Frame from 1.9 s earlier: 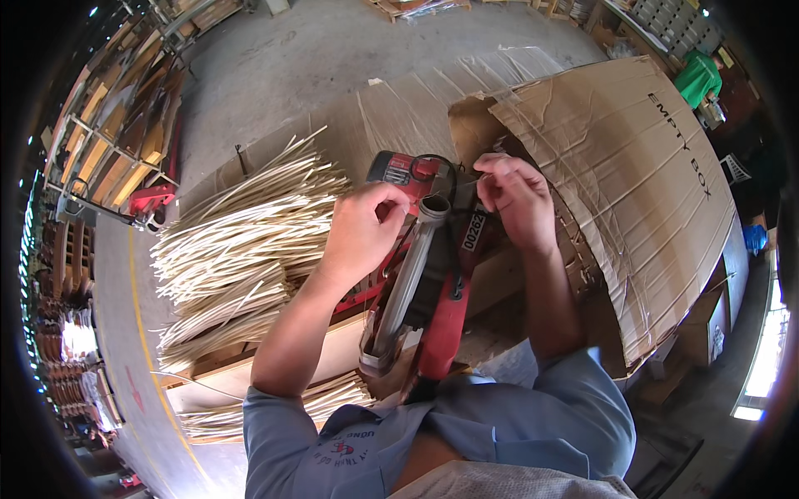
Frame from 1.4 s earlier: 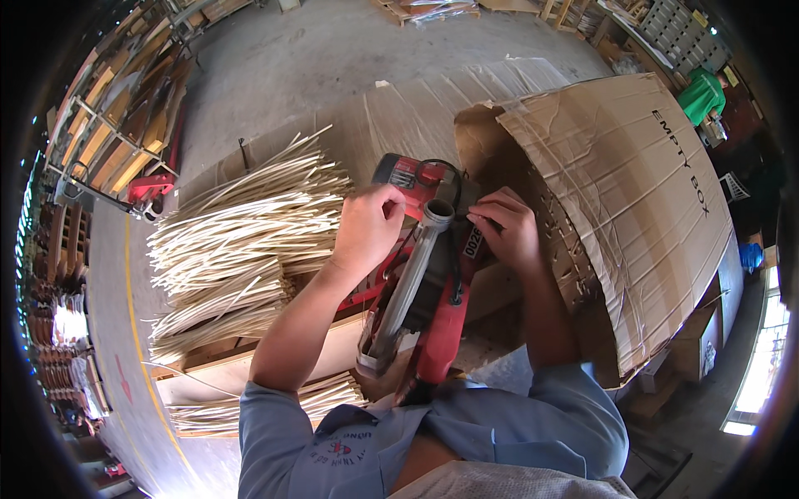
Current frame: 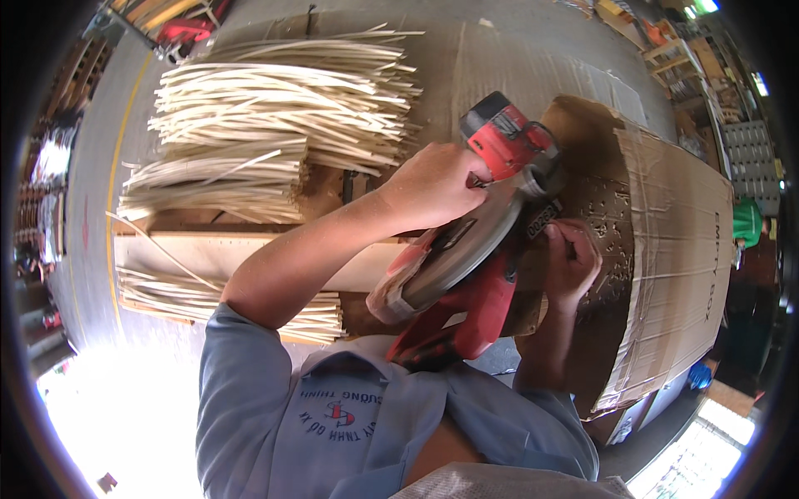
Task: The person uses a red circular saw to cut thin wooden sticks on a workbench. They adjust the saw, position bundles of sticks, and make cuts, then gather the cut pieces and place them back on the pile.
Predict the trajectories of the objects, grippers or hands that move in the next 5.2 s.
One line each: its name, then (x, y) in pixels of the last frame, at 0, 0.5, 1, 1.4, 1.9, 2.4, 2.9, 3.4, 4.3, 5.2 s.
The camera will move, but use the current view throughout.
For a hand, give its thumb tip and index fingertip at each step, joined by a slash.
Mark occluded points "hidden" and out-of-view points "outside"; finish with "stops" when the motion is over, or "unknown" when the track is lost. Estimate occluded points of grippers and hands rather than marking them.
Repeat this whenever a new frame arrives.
thin metal wire: hidden hidden hidden hidden hidden hidden hidden hidden (494, 186) (512, 147)
left hand: (480, 194)/(485, 184) (479, 196)/(480, 193) (389, 237)/(385, 241) (380, 268)/(386, 270) (385, 307)/(390, 274) (388, 319)/(384, 285) (383, 319)/(379, 290) (382, 321)/(377, 291) (455, 196)/(459, 190) (523, 164)/(522, 166)
right hand: (550, 227)/(554, 226) (556, 235)/(553, 233) (560, 235)/(557, 236) (568, 239)/(565, 238) (571, 239)/(566, 238) (577, 242)/(570, 245) (567, 251)/(562, 257) (566, 249)/(563, 252) (522, 186)/(529, 193) (507, 142)/(515, 144)

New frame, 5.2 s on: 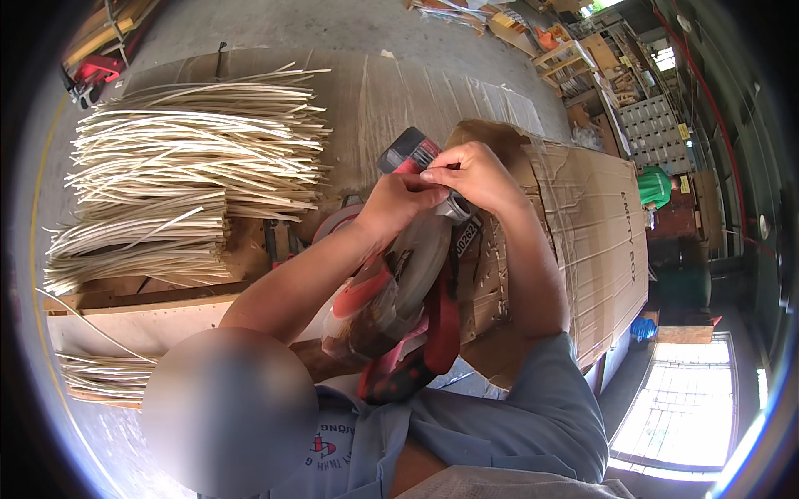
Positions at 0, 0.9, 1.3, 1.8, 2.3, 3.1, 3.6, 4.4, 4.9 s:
thin metal wire: (431, 178) (448, 190) (447, 178) (443, 213) (443, 201) (455, 183) (453, 190) (454, 189) (441, 180)
left hand: (443, 193)/(440, 193) (444, 188)/(444, 190) (442, 184)/(444, 185) (435, 222)/(432, 223) (425, 209)/(431, 202) (443, 186)/(434, 193) (448, 187)/(433, 187) (445, 186)/(433, 186) (429, 182)/(424, 184)
right hand: (426, 175)/(432, 175) (451, 211)/(460, 196) (450, 209)/(456, 196) (450, 211)/(455, 198) (450, 209)/(452, 197) (468, 189)/(458, 170) (469, 197)/(471, 194) (474, 193)/(474, 189) (454, 187)/(464, 181)

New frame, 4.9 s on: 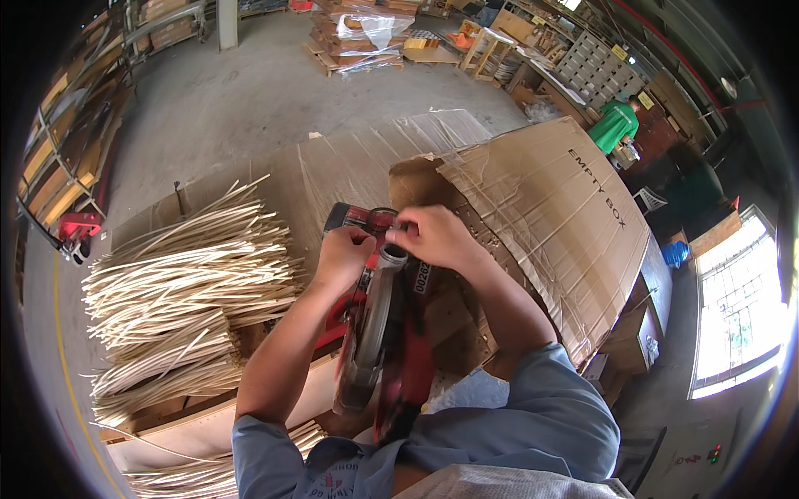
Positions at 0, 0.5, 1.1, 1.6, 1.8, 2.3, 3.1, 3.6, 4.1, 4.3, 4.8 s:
thin metal wire: (381, 235) (378, 251) (372, 260) (380, 265) (383, 265) (378, 266) (377, 270) (378, 265) (377, 251) (381, 245) (383, 248)
left hand: (372, 241)/(371, 243) (367, 244)/(369, 235) (348, 260)/(356, 255) (367, 280)/(363, 277) (379, 280)/(370, 284) (368, 275)/(373, 255) (370, 288)/(369, 292) (363, 275)/(366, 274) (359, 240)/(359, 235) (367, 241)/(369, 232) (384, 248)/(402, 230)
right hand: (392, 236)/(402, 225) (386, 263)/(396, 253) (390, 258)/(397, 250) stops

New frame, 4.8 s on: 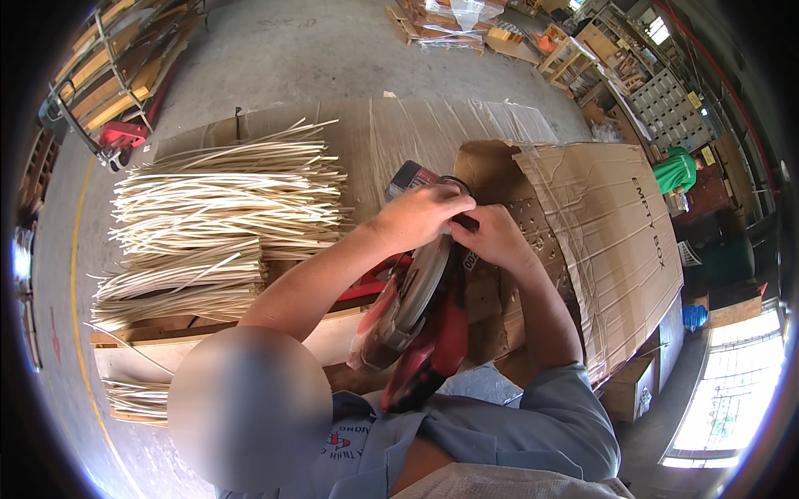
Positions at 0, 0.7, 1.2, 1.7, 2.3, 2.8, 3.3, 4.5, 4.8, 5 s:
red circular miter saw: (419, 287) (419, 287) (419, 287) (419, 287) (425, 282) (426, 287) (410, 299) (459, 371) (459, 370) (463, 365)
left hand: (446, 217)/(470, 204) (435, 225)/(443, 207) (448, 228)/(441, 223) (453, 227)/(451, 221) (463, 402)/(462, 394) (478, 402)/(472, 398) (464, 440)/(501, 395) (457, 372)/(450, 331) (460, 361)/(453, 325) (470, 346)/(462, 313)
right hand: (450, 229)/(459, 222) (451, 227)/(459, 220) (462, 224)/(465, 215) (470, 223)/(469, 214) (451, 224)/(458, 217) (533, 320)/(512, 314) (465, 385)/(470, 360) (346, 399)/(358, 383) (355, 397)/(358, 387) (346, 397)/(358, 386)

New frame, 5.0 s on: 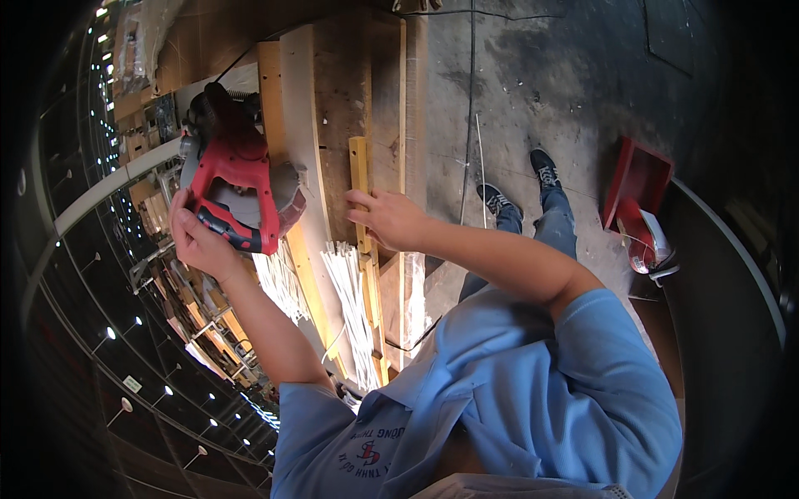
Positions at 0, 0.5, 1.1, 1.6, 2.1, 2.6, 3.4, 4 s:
red circular miter saw: (235, 172) (231, 170) (226, 175) (220, 180) (221, 181) (213, 182) (216, 180) (220, 181)

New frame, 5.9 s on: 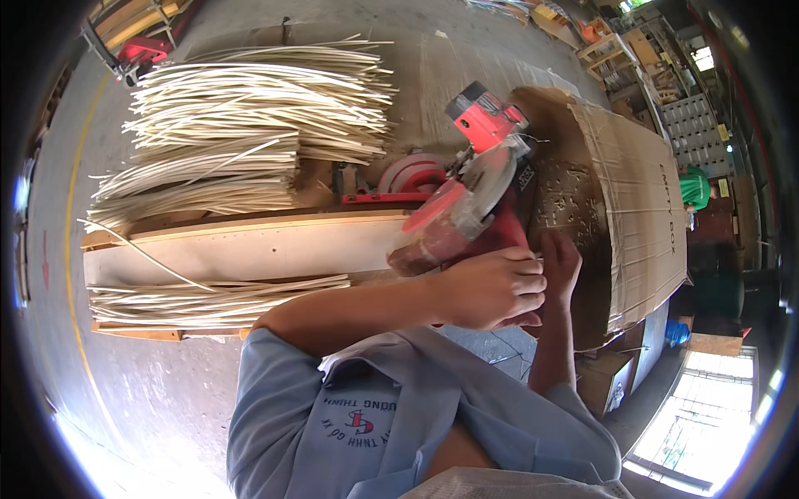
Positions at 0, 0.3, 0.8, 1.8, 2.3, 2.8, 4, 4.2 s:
thin metal wire: (513, 147) (513, 147) (513, 147) (508, 141) (490, 146) (487, 145) (502, 139) (502, 138)
left hand: (527, 326)/(541, 300) (519, 321)/(537, 297) (519, 327)/(538, 303) (517, 132)/(511, 125) (487, 131)/(488, 137) (486, 132)/(486, 136) (499, 143)/(505, 132) (499, 142)/(504, 130)
right hand: (545, 242)/(538, 237) (567, 191)/(562, 186) (532, 159)/(535, 144) (514, 152)/(517, 136) (510, 148)/(510, 143) stops

